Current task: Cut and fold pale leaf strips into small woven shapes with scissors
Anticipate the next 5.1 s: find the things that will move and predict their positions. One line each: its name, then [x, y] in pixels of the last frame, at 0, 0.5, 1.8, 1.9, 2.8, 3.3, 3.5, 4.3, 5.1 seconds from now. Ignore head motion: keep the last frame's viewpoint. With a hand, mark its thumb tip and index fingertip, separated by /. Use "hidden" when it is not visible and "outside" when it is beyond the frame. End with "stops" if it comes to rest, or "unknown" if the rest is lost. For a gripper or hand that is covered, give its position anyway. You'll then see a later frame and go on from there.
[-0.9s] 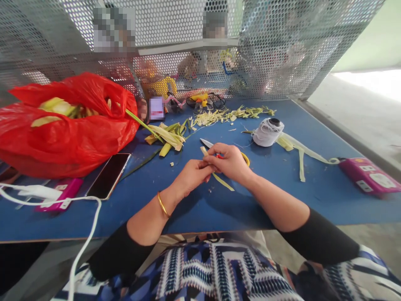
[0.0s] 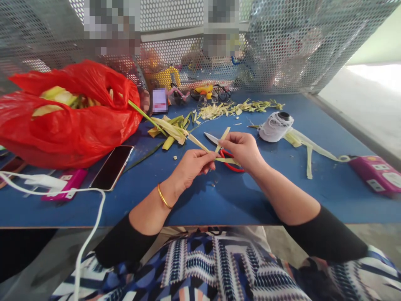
pale woven leaf strips: [216, 155] [204, 142] [214, 157] [214, 158] [215, 150] [207, 144] [206, 144] [204, 145] [206, 148]
left hand: [222, 153]/[219, 162] [211, 146]/[209, 143] [220, 155]/[217, 158] [220, 157]/[218, 159] [221, 154]/[217, 151] [217, 148]/[214, 144] [215, 149]/[214, 144] [213, 146]/[210, 143] [211, 146]/[211, 148]
right hand: [216, 140]/[223, 149] [205, 156]/[209, 162] [213, 140]/[219, 149] [214, 140]/[219, 148] [216, 140]/[220, 148] [208, 152]/[213, 159] [207, 155]/[210, 162] [212, 158]/[217, 165] [212, 141]/[218, 147]

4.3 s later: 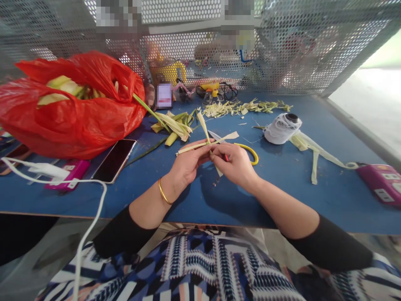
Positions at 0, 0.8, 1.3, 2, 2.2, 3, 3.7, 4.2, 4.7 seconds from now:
pale woven leaf strips: [209, 143] [210, 146] [218, 152] [208, 142] [211, 135] [205, 140] [222, 160] [209, 146] [209, 146]
left hand: [217, 145]/[214, 142] [216, 145]/[215, 147] [224, 151]/[221, 159] [213, 145]/[212, 140] [214, 151]/[213, 133] [215, 136]/[213, 142] [228, 157]/[222, 174] [210, 141]/[214, 150] [216, 145]/[221, 145]
right hand: [215, 157]/[220, 164] [217, 140]/[222, 146] [216, 141]/[221, 149] [206, 153]/[212, 162] [218, 144]/[219, 152] [220, 148]/[214, 155] [218, 145]/[223, 155] [218, 147]/[216, 155] [217, 148]/[212, 152]

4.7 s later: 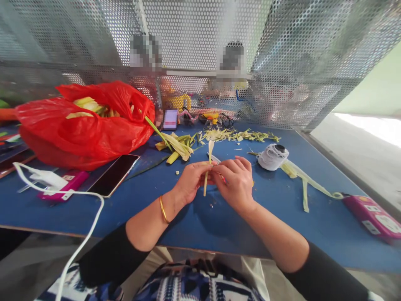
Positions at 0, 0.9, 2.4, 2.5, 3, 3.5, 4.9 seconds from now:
pale woven leaf strips: [209, 166] [216, 169] [214, 172] [214, 172] [214, 170] [209, 162] [215, 173]
left hand: [215, 165]/[219, 166] [223, 171]/[225, 172] [225, 175]/[221, 178] [225, 176]/[222, 179] [225, 177]/[219, 174] [212, 166]/[210, 166] [216, 175]/[209, 169]
right hand: [216, 169]/[210, 172] [219, 169]/[223, 176] [218, 166]/[216, 171] [219, 167]/[218, 171] [219, 168]/[219, 173] [216, 165]/[216, 168] [216, 164]/[219, 169]

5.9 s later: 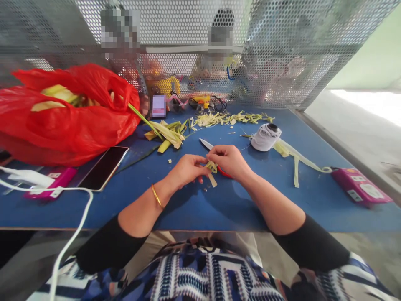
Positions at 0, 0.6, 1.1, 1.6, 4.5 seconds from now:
pale woven leaf strips: [211, 168] [213, 167] [207, 159] stops
left hand: [212, 173]/[210, 169] [222, 172]/[217, 177] [218, 162]/[213, 169] [214, 156]/[210, 163] [207, 159]/[210, 158]
right hand: [207, 157]/[209, 162] [212, 145]/[213, 152] [211, 142]/[214, 146] [216, 142]/[214, 142] unknown

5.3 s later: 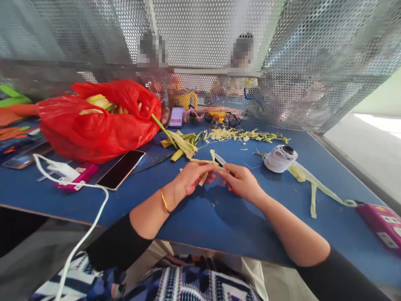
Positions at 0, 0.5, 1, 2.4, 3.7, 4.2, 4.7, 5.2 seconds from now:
pale woven leaf strips: [212, 164] [215, 167] [221, 178] [214, 165] [216, 167] [222, 177] [221, 181] [221, 182]
left hand: [220, 166]/[217, 167] [223, 169]/[220, 172] [226, 178]/[224, 183] [220, 168]/[220, 169] [222, 167]/[218, 171] [227, 174]/[223, 182] [230, 185]/[223, 192] [228, 187]/[218, 196]
right hand: [217, 168]/[223, 180] [227, 161]/[224, 179] [222, 167]/[228, 175] [215, 183]/[210, 183] [220, 172]/[229, 183] [225, 166]/[226, 172] [222, 169]/[223, 169] [221, 170]/[222, 176]

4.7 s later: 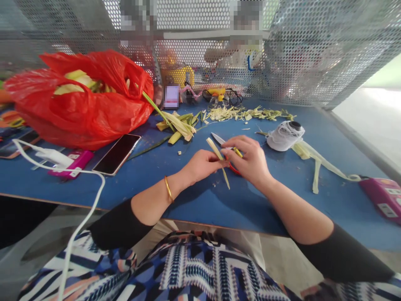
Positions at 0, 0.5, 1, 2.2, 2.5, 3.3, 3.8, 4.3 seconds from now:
pale woven leaf strips: [222, 161] [222, 163] [222, 146] [224, 150] [227, 147] [226, 156] [221, 151] [218, 145]
left hand: [232, 164]/[224, 172] [230, 167]/[219, 177] [225, 143]/[226, 149] [229, 151]/[229, 153] [222, 139]/[215, 130] [230, 158]/[231, 164] [222, 147]/[222, 155] [219, 141]/[226, 139]
right hand: [223, 149]/[224, 148] [222, 150]/[223, 156] [238, 134]/[238, 133] [223, 140]/[228, 145] [229, 137]/[232, 142] [220, 143]/[228, 146] [227, 142]/[226, 146] [225, 145]/[220, 147]

